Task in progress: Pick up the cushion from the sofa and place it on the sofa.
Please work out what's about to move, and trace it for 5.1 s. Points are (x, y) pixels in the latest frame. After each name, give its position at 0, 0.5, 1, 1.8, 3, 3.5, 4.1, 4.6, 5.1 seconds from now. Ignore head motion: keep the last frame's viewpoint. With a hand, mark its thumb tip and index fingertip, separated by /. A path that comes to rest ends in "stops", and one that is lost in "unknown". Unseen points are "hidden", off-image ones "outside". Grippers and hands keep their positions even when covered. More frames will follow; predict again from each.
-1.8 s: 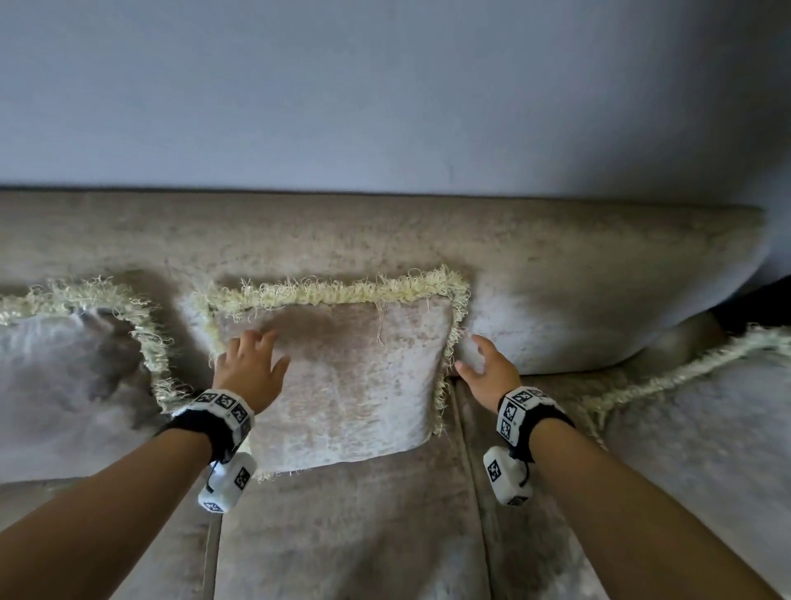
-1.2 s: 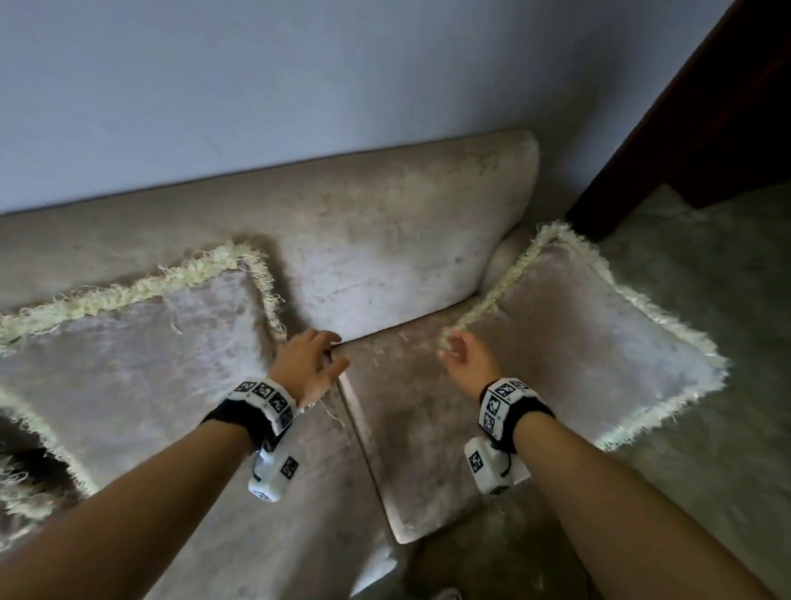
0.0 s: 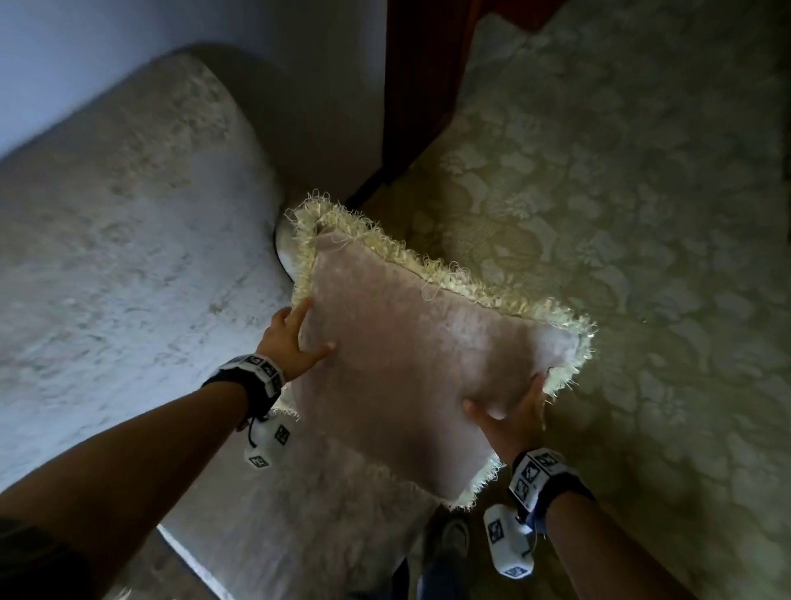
fringed mauve velvet cushion: (418, 359) (426, 361) (349, 358) (205, 357) (203, 386) (221, 378) (147, 373) (154, 368) (142, 373)
left hand: (336, 345)/(305, 300) (347, 364)/(317, 296) (244, 443)/(167, 382) (103, 487)/outside (162, 522)/(92, 535) (176, 483)/(120, 501) (49, 524)/outside (66, 482)/outside (60, 507)/outside
right hand: (465, 403)/(543, 371) (462, 398)/(527, 366) (399, 408)/(455, 334) (208, 349)/(218, 263) (104, 427)/(12, 395) (127, 432)/(58, 387) (125, 377)/(106, 292) (160, 369)/(169, 296) (177, 361)/(161, 277)

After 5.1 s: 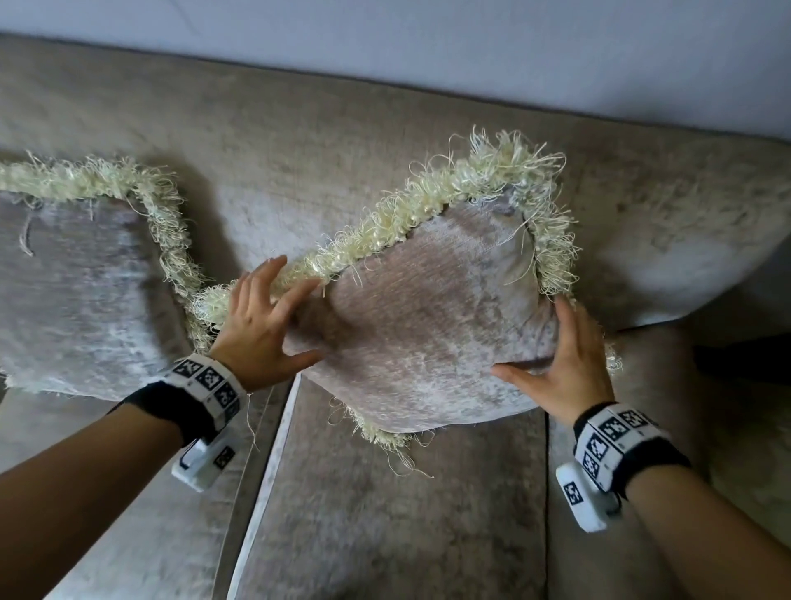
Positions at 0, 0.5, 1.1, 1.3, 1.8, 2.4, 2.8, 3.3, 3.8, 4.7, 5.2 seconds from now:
fringed mauve velvet cushion: (426, 309) (429, 299) (438, 303) (438, 309) (431, 339) stops
fringed mauve velvet cushion: (80, 285) (80, 285) (80, 285) (80, 285) (80, 285) (80, 285) (80, 285) (80, 285) (77, 282) outside (71, 256)
left hand: (329, 354)/(315, 279) (348, 362)/(337, 281) (367, 362)/(346, 283) (331, 356)/(345, 283) (243, 387)/(246, 336) outside outside outside outside outside outside
right hand: (492, 366)/(555, 294) (488, 362)/(546, 305) (495, 355)/(556, 301) (503, 365)/(558, 299) (487, 392)/(502, 339) (116, 417)/(141, 388) outside/(13, 349) outside outside outside/(29, 204) (72, 306)/(114, 234)

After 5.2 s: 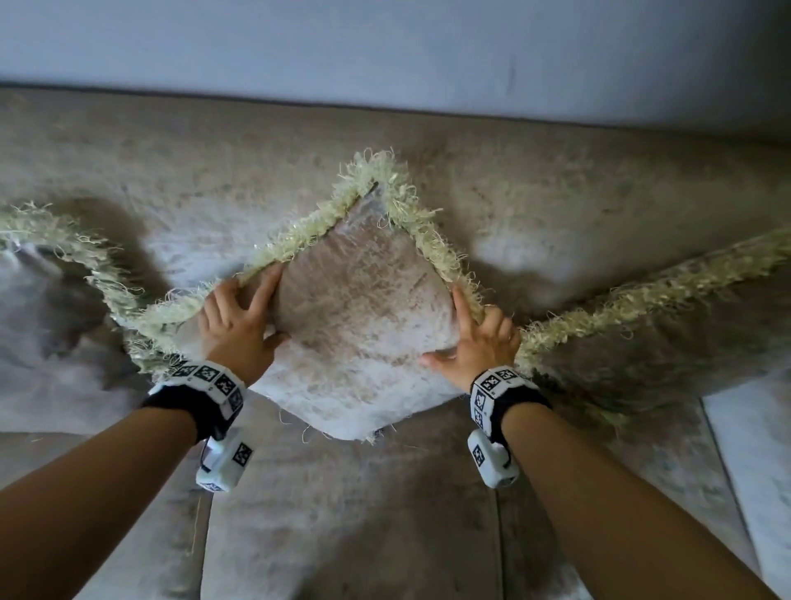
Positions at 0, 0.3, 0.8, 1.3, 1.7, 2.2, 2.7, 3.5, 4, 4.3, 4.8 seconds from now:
fringed mauve velvet cushion: (361, 309) (357, 305) (351, 302) (349, 309) (347, 319) (337, 329) stops
fringed mauve velvet cushion: (52, 334) (52, 334) (52, 334) (52, 334) (52, 334) (52, 334) (52, 334) (52, 334) (52, 334) (32, 336) (39, 356)
left hand: (288, 342)/(276, 272) (290, 346)/(277, 264) (284, 365)/(278, 272) (293, 359)/(269, 275) (248, 370)/(241, 317) (141, 414)/(136, 372) outside outside outside outside outside
right hand: (419, 356)/(460, 286) (415, 370)/(446, 286) (405, 367)/(441, 274) (431, 360)/(443, 281) (433, 364)/(447, 294) (401, 356)/(413, 301) (225, 445)/(257, 383) outside outside outside outside

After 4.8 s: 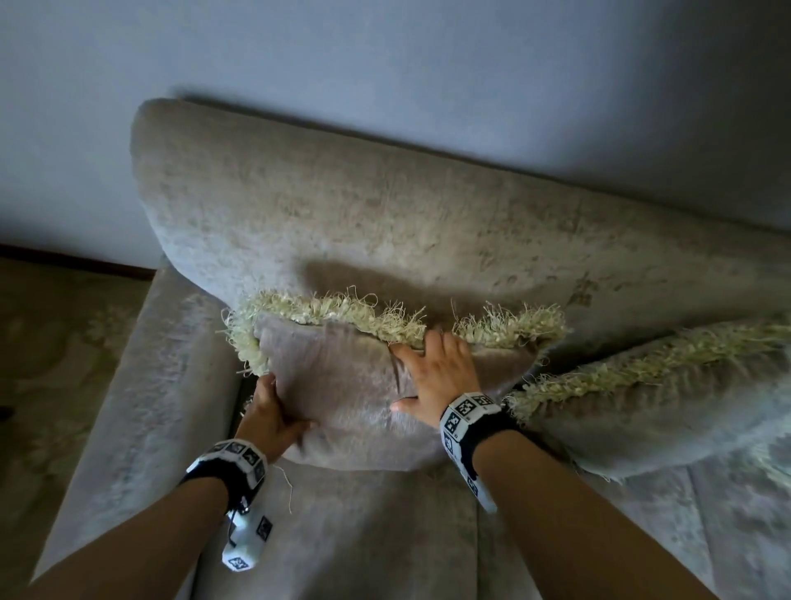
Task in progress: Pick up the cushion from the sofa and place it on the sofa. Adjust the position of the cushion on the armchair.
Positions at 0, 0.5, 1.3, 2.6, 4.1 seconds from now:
fringed mauve velvet cushion: (377, 386) (371, 372) (392, 350) (412, 471) hidden
left hand: (315, 425)/(278, 384) (292, 395)/(306, 325) (337, 350)/(345, 286) (204, 366)/(193, 321) unknown
right hand: (391, 407)/(399, 346) (447, 434)/(491, 364) (434, 407)/(498, 341) (604, 372)/(592, 363) unknown

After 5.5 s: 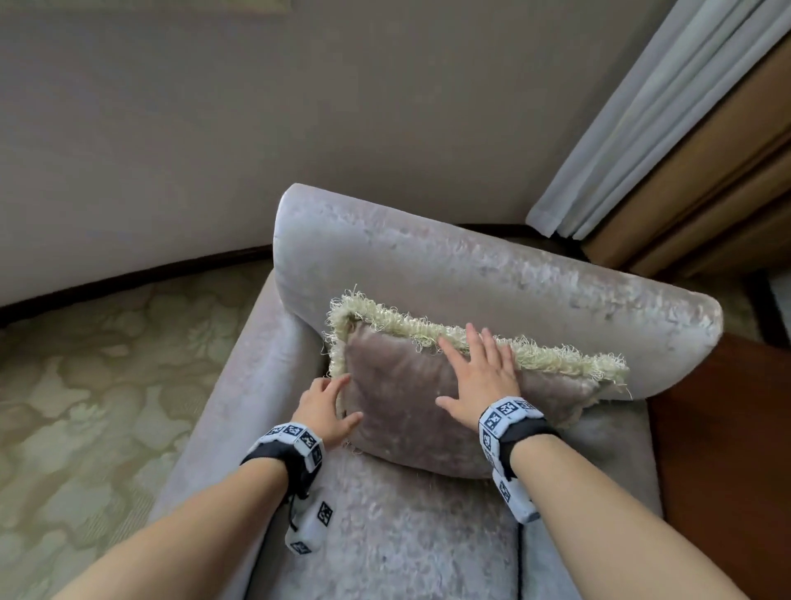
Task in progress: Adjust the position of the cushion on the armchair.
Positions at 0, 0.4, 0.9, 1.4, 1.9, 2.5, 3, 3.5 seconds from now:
fringed mauve velvet cushion: (445, 396) (442, 403) (456, 421) (470, 368) (458, 371) (454, 363) (454, 353) (457, 363)
left hand: (363, 415)/(349, 375) (388, 410)/(358, 367) (404, 436)/(390, 406) (446, 385)/(427, 324) (443, 378)/(416, 311) (387, 416)/(392, 339) (394, 403)/(384, 331) (382, 413)/(386, 342)
right hand: (436, 395)/(443, 331) (427, 413)/(449, 353) (453, 446)/(486, 384) (510, 418)/(560, 374) (493, 397)/(539, 365) (495, 416)/(543, 369) (502, 400)/(546, 357) (515, 407)/(547, 372)

